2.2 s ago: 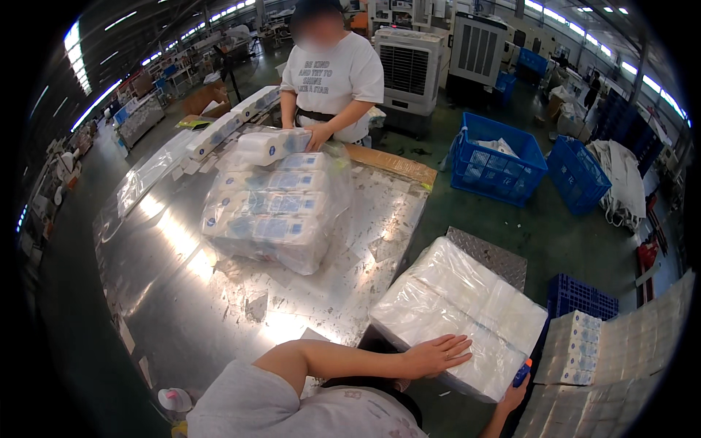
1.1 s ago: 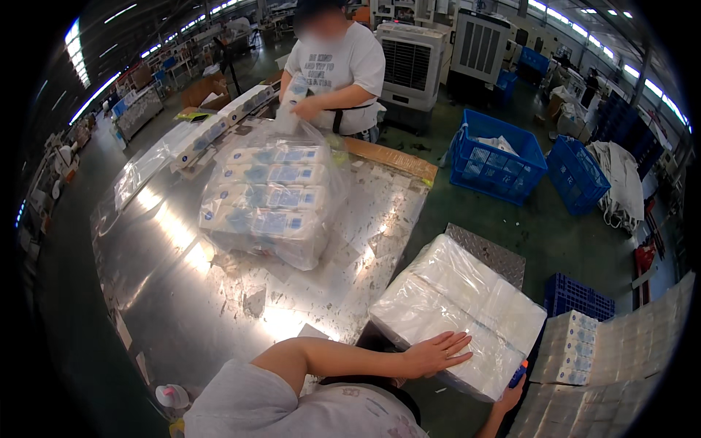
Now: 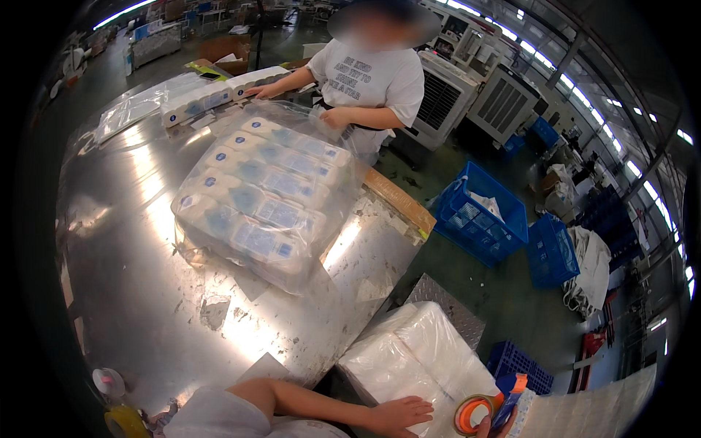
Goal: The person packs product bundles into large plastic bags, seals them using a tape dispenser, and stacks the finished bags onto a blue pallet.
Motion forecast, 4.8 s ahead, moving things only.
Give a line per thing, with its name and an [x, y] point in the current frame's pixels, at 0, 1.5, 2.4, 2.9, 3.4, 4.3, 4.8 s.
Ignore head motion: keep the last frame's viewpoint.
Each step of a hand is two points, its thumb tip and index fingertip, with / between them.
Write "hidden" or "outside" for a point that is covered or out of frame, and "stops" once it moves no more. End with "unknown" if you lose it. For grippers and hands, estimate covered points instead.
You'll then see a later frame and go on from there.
orange and blue tape dispenser: [490, 408] [159, 350] stops
left hand: outside/[432, 423] [326, 355]/[324, 335] [404, 336]/[407, 321] [405, 335]/[408, 320] [404, 337]/[406, 322] [395, 333]/[399, 319] [401, 325]/[402, 317]
right hand: [480, 417]/[504, 409] [403, 424]/[417, 401] unknown

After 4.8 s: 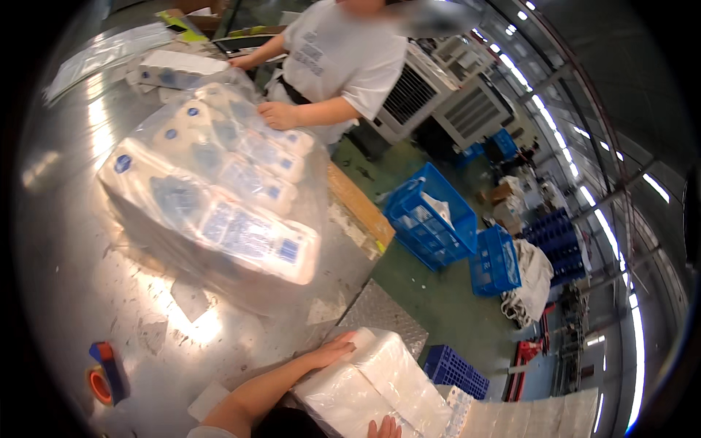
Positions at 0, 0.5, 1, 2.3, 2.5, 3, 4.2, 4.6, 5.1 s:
right hand: outside/[371, 422] [369, 436]/[379, 421] outside/[378, 423] outside/[378, 423] outside/[378, 424] outside/[374, 421] [271, 427]/[273, 424] outside/[305, 432] [431, 416]/[443, 416]

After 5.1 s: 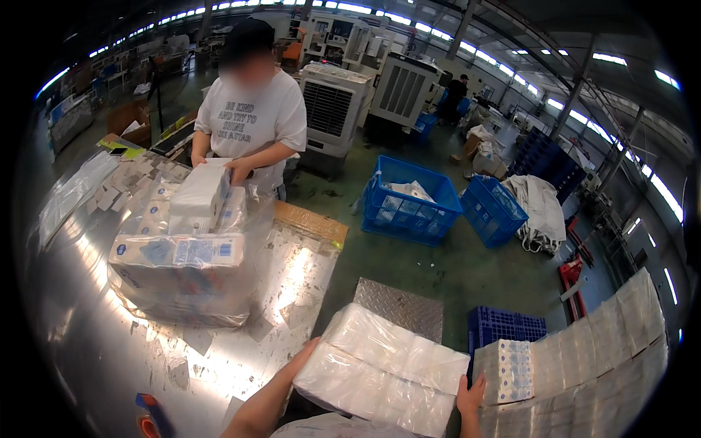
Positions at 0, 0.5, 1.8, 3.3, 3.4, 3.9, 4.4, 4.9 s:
sealed plastic bag of white tissue packs: [383, 370] [394, 368] [385, 360] [385, 360] [385, 360] [373, 369] [372, 407] [366, 421]
left hand: [316, 337]/[328, 342] [322, 353]/[328, 352] [386, 356]/[379, 331] [349, 353]/[329, 326] [342, 356]/[320, 333] [312, 378]/[309, 378] outside [298, 427]/[295, 431]
right hand: [459, 379]/[476, 374] [464, 367]/[453, 364] [405, 378]/[421, 355] [398, 378]/[411, 356] [405, 379]/[416, 355] [439, 330]/[442, 330] [446, 354]/[451, 356] [469, 365]/[473, 368]

